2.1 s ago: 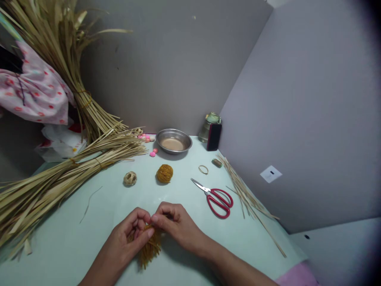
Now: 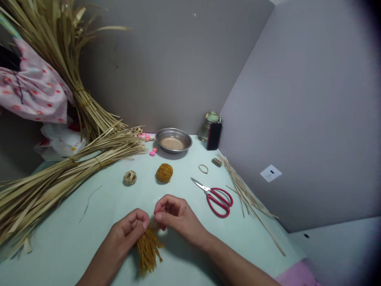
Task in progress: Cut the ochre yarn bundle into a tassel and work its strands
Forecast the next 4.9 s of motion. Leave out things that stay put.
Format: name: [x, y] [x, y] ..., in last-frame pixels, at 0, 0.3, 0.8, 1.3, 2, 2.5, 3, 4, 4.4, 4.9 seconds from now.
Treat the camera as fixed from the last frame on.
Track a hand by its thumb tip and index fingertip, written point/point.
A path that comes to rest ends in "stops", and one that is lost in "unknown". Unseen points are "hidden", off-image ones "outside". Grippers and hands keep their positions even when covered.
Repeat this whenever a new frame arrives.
ochre yarn tassel: [148, 248] [150, 249] [148, 250] [151, 249] [150, 249] [146, 256] [150, 247] [147, 250] [146, 249] [145, 255]
left hand: [151, 215]/[148, 229] [152, 217]/[147, 231] [151, 217]/[146, 231] [152, 217]/[152, 231] [150, 218]/[148, 232] [149, 222]/[149, 233] [149, 219]/[150, 221] [150, 219]/[147, 231] stops
right hand: [152, 218]/[156, 216] [155, 225]/[152, 226] [167, 200]/[165, 207] [148, 218]/[155, 226] [147, 228]/[152, 226] [145, 233]/[152, 230] [147, 224]/[154, 223] [151, 229]/[154, 226] [153, 234]/[153, 230] [153, 234]/[152, 230]

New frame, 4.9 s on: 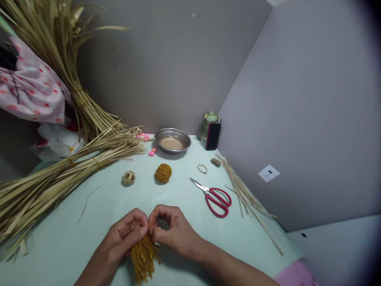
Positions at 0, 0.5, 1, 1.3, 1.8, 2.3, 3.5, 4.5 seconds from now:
ochre yarn tassel: [143, 256] [143, 253] [144, 246] [149, 255] [145, 254] [142, 255] [138, 258] [153, 246]
left hand: [148, 222]/[144, 230] [148, 225]/[145, 228] [148, 216]/[145, 229] [155, 225]/[150, 238] [150, 221]/[149, 231] [148, 219]/[144, 231] [150, 221]/[149, 231] [149, 218]/[148, 234]
right hand: [152, 235]/[151, 231] [152, 230]/[152, 226] [148, 229]/[152, 227] [146, 219]/[159, 229] [154, 208]/[160, 219] [147, 234]/[160, 220] [140, 240]/[150, 219] [151, 214]/[152, 208]

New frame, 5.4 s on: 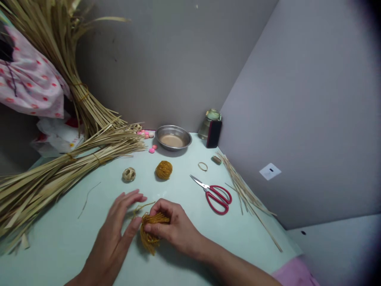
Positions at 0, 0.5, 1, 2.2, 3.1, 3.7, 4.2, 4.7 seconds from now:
ochre yarn tassel: [151, 228] [152, 224] [151, 226] [151, 235] [146, 230] [144, 238] [153, 233] [151, 231]
left hand: [138, 212]/[141, 199] [142, 208]/[143, 215] [147, 210]/[144, 219] [146, 206]/[146, 217] [140, 206]/[139, 206] [143, 204]/[143, 213] [144, 206]/[145, 216] [145, 207]/[145, 215]
right hand: [141, 232]/[153, 220] [143, 226]/[155, 217] [141, 231]/[151, 224] [145, 219]/[150, 217] [156, 202]/[155, 215] [147, 221]/[152, 212] [150, 209]/[153, 211] [152, 207]/[154, 211]

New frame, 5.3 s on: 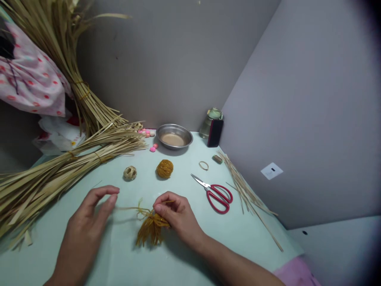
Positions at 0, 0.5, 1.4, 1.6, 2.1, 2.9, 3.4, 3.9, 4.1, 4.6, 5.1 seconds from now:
ochre yarn tassel: [151, 226] [151, 226] [146, 231] [145, 232] [142, 221] [148, 212] [150, 223] [144, 225] [146, 229] [144, 237] [149, 230]
left hand: [123, 195]/[120, 193] [119, 197]/[120, 197] [146, 208]/[146, 217] [144, 208]/[144, 215] [154, 217]/[150, 212] [143, 207]/[145, 215] [149, 213]/[150, 209] [146, 208]/[143, 221] [150, 209]/[148, 218] [154, 219]/[155, 229] [149, 212]/[147, 219]
right hand: [152, 206]/[155, 210] [154, 206]/[157, 209] [151, 207]/[154, 211] [150, 212]/[151, 209] [149, 216]/[152, 212] [150, 212]/[155, 208] [144, 222]/[148, 220] [150, 213]/[146, 214] [153, 209]/[150, 210] [149, 214]/[158, 229] [150, 209]/[153, 216]

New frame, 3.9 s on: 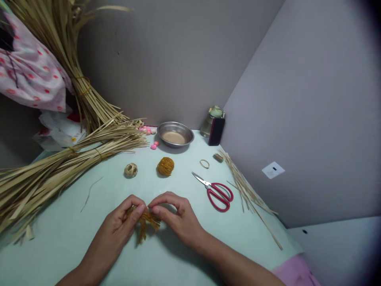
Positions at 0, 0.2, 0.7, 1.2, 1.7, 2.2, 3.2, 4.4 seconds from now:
ochre yarn tassel: [146, 222] [148, 226] [146, 233] [151, 227] [150, 229] [148, 232] [147, 236] [150, 237]
left hand: [148, 204]/[145, 217] [152, 206]/[150, 215] [156, 216]/[156, 226] [151, 209]/[148, 216] [152, 210]/[149, 217] [148, 204]/[148, 215] [150, 207]/[149, 220] [155, 212]/[153, 221]
right hand: [152, 209]/[148, 211] [155, 206]/[152, 207] [151, 211]/[160, 226] [152, 206]/[155, 213] [149, 217]/[154, 214] [146, 221]/[153, 215] [153, 217]/[152, 214] [158, 199]/[151, 201]

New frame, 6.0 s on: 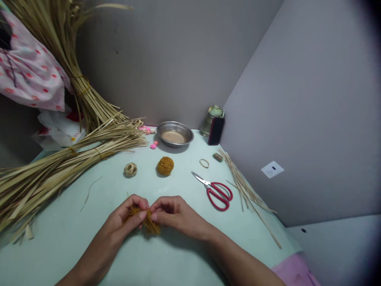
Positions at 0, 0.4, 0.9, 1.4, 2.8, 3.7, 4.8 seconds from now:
ochre yarn tassel: [148, 221] [147, 219] [146, 228] [148, 232] [142, 233] [144, 236] [148, 234]
right hand: [149, 218]/[150, 219] [154, 206]/[156, 208] [160, 193]/[157, 197] [152, 206]/[157, 218] [151, 212]/[155, 215] [158, 202]/[161, 205] [153, 203]/[157, 214]

